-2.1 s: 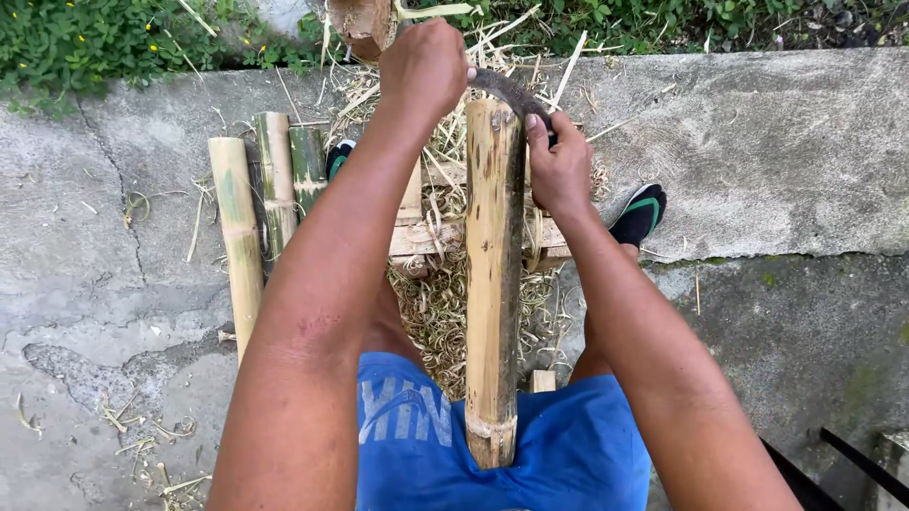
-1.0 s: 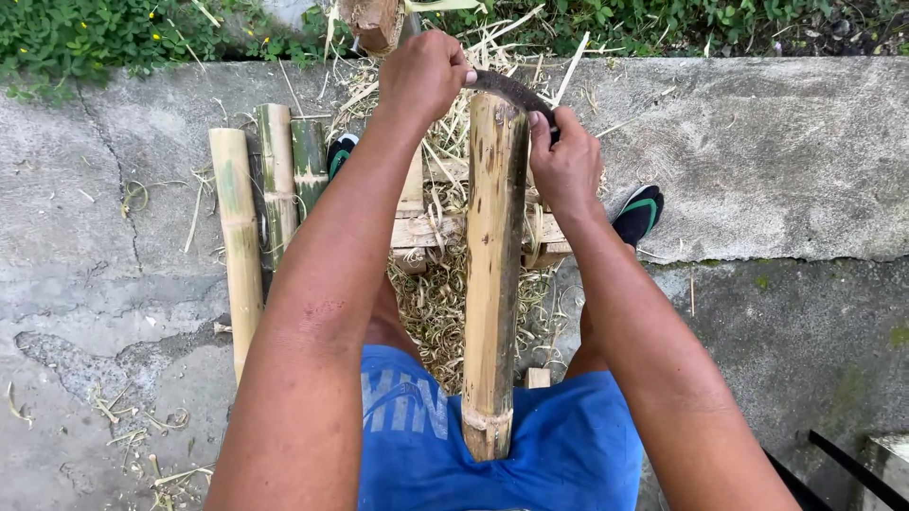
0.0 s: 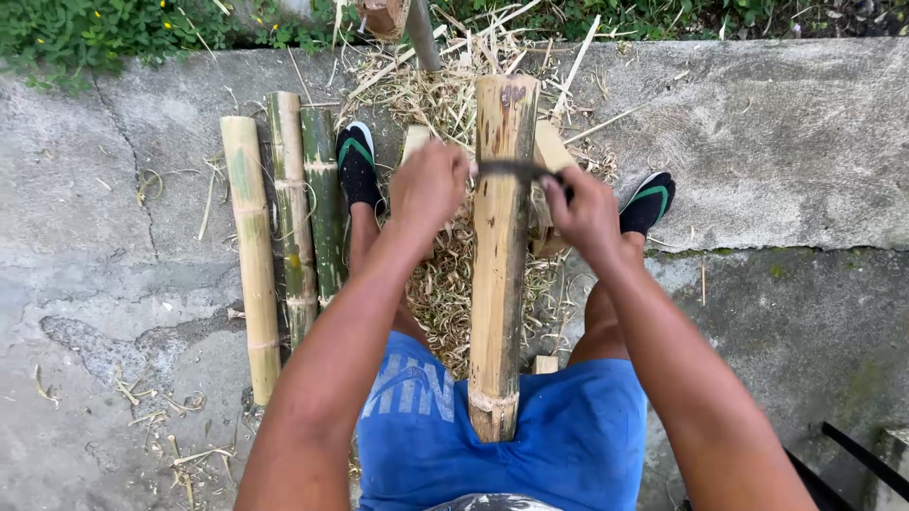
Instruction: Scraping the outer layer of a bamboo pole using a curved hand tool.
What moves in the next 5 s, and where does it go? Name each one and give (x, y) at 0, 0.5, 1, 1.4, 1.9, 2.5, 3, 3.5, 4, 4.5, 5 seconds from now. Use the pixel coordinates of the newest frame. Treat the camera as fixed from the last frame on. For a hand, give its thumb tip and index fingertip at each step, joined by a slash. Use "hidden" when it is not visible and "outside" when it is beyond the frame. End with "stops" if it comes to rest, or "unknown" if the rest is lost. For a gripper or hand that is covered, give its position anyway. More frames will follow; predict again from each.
curved metal hand blade: (523, 169) (524, 104) (528, 82) (524, 149) (520, 142) (529, 135) (500, 306) (506, 362) (519, 144) (526, 110) (535, 161)
left hand: (464, 166)/(457, 176) (465, 103)/(458, 114) (477, 84)/(467, 99) (471, 138)/(463, 153) (466, 136)/(457, 151) (484, 125)/(472, 131) (452, 302)/(450, 305) (460, 364)/(455, 363) (468, 141)/(462, 146) (484, 92)/(473, 93) (491, 158)/(480, 164)
right hand: (546, 181)/(559, 191) (542, 124)/(560, 141) (550, 103)/(568, 120) (543, 158)/(560, 171) (544, 157)/(561, 174) (553, 148)/(571, 162) (522, 312)/(537, 314) (523, 367)/(534, 362) (540, 156)/(549, 162) (544, 124)/(550, 130) (554, 175)/(566, 186)

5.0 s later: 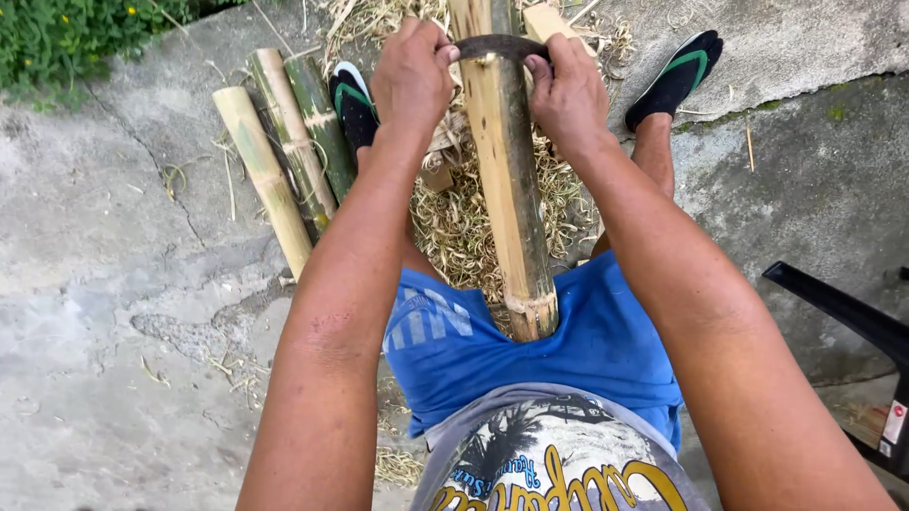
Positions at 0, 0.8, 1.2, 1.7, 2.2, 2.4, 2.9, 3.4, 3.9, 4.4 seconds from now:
curved metal hand blade: (504, 45) (532, 268) (527, 331) (489, 77) (490, 90) (491, 95) (507, 279) (563, 322) (625, 293) (614, 283)
thick half-scraped bamboo pole: (506, 159) (506, 159) (506, 159) (506, 159) (506, 159) (506, 159) (506, 159) (506, 159) (509, 211) (512, 209)
left hand: (453, 56)/(443, 66) (484, 277)/(479, 277) (480, 335)/(477, 338) (433, 90)/(425, 100) (411, 41)/(414, 66) (428, 105)/(425, 116) (459, 291)/(455, 296) (496, 431)/(448, 413) (549, 336)/(480, 294) (527, 338)/(521, 294)
right hand: (530, 58)/(548, 67) (555, 267)/(570, 264) (550, 329)/(561, 323) (523, 86)/(541, 88) (539, 32)/(545, 35) (518, 100)/(536, 102) (533, 280)/(549, 279) (593, 356)/(592, 360) (635, 322)/(619, 331) (627, 321)/(614, 329)

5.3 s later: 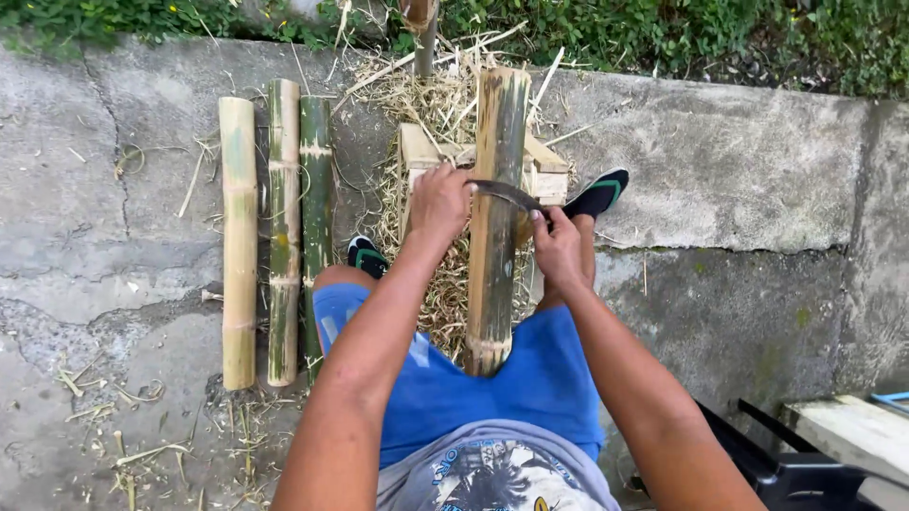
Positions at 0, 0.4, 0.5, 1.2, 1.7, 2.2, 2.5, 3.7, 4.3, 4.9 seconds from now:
curved metal hand blade: (513, 194) (510, 79) (510, 62) (511, 175) (505, 51) (497, 155) (501, 158) (506, 108) (504, 117) (499, 155)
left hand: (472, 189)/(467, 183) (468, 79)/(463, 85) (471, 61)/(463, 67) (468, 162)/(458, 180) (466, 51)/(457, 58) (457, 151)/(450, 162) (456, 157)/(452, 170) (463, 106)/(458, 116) (466, 112)/(458, 125) (459, 155)/(454, 164)
right hand: (536, 213)/(539, 217) (531, 96)/(538, 109) (531, 74)/(540, 88) (532, 186)/(544, 197) (525, 66)/(537, 79) (522, 168)/(535, 181) (526, 168)/(537, 173) (528, 121)/(541, 132) (526, 129)/(539, 143) (525, 166)/(534, 173)

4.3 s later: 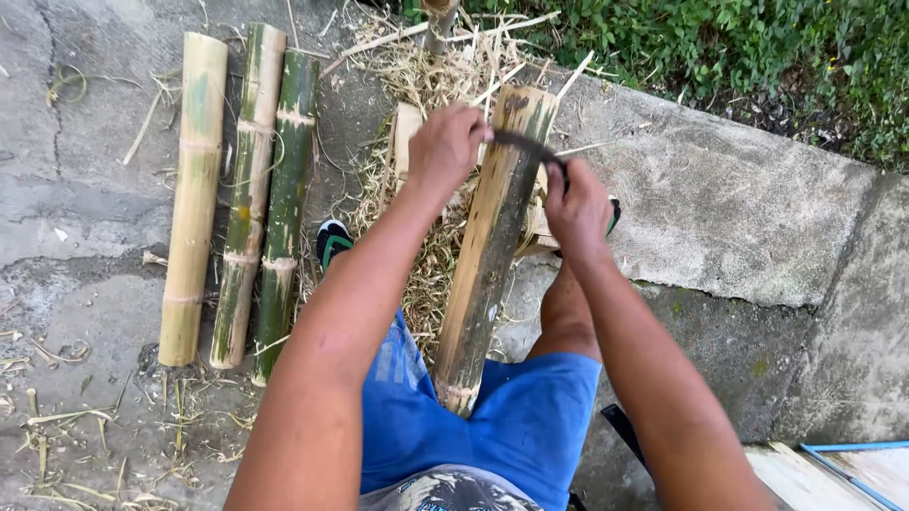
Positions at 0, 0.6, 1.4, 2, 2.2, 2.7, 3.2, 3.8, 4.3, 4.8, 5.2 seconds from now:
curved metal hand blade: (531, 146) (518, 187) (518, 131) (504, 185) (496, 225) (473, 380) (482, 247) (472, 302) (458, 403) (480, 261) (464, 332)
left hand: (491, 130)/(479, 142) (475, 177)/(467, 184) (476, 121)/(468, 130) (463, 168)/(452, 175) (455, 213)/(445, 217) (429, 365)/(423, 367) (444, 241)/(441, 246) (433, 290)/(429, 293) (421, 385)/(416, 387) (440, 249)/(437, 252) (424, 318)/(420, 321)
right hand: (553, 167)/(562, 183) (544, 205)/(550, 212) (542, 151)/(556, 166) (524, 203)/(540, 217) (515, 248)/(529, 257) (492, 388)/(505, 394) (506, 266)/(520, 272) (490, 322)/(508, 328) (478, 414)/(493, 416) (497, 284)/(514, 289) (482, 351)/(499, 356)

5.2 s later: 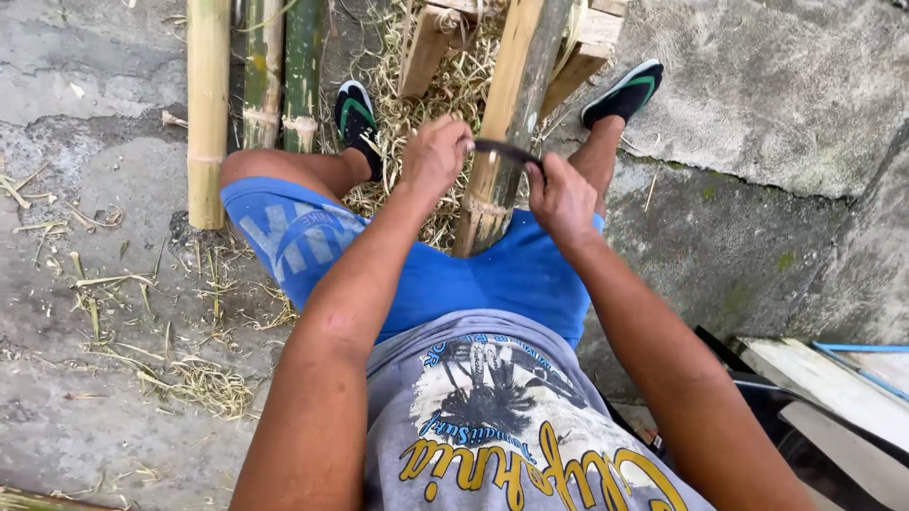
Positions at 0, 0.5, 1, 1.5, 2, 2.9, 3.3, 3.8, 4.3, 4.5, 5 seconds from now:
curved metal hand blade: (510, 150) (504, 210) (514, 193) (521, 144) (504, 184) (503, 211) (542, 124) outside outside outside (537, 96)
left hand: (468, 139)/(464, 143) (466, 201)/(463, 204) (477, 183)/(471, 185) (481, 140)/(476, 145) (466, 182)/(463, 182) (468, 199)/(464, 199) (502, 114)/(499, 114) outside outside outside (493, 82)/(484, 86)
right hand: (530, 166)/(546, 175) (526, 221)/(538, 229) (534, 205)/(550, 215) (542, 160)/(558, 169) (525, 193)/(539, 201) (526, 219)/(540, 229) (566, 137)/(575, 149) outside outside outside/(619, 2) (557, 110)/(573, 121)

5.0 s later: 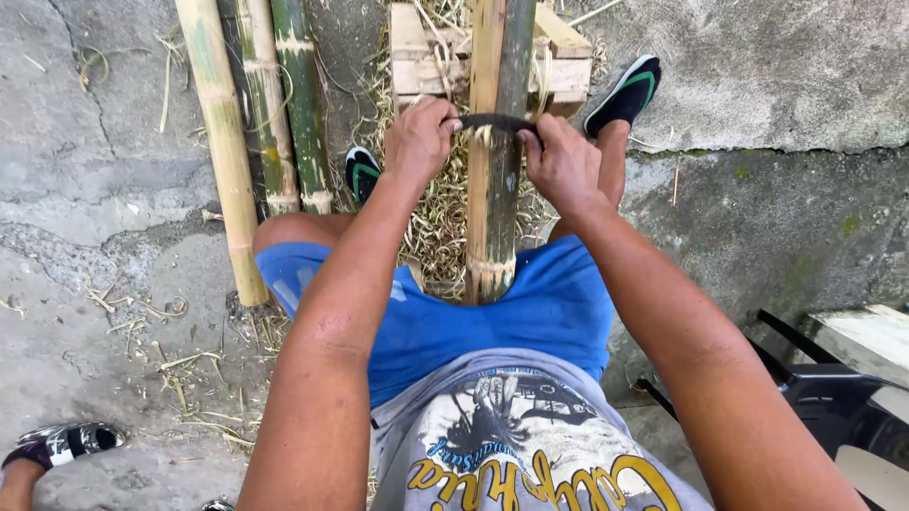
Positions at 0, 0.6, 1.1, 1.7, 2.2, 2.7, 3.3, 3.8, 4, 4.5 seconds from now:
curved metal hand blade: (501, 122) (497, 288) (489, 104) (484, 73) (478, 257) (492, 176) outside outside (518, 21) outside
left hand: (457, 120)/(451, 125) (454, 287)/(452, 286) (444, 107)/(440, 116) (439, 72)/(431, 81) (439, 249)/(437, 251) (449, 174)/(444, 170) outside outside (464, 19)/(462, 20) outside
right hand: (522, 132)/(542, 137) (517, 294)/(533, 295) (511, 112)/(530, 117) (506, 84)/(528, 93) (499, 263)/(517, 268) (514, 184)/(527, 191) outside outside/(553, 10) (540, 32)/(555, 44) outside

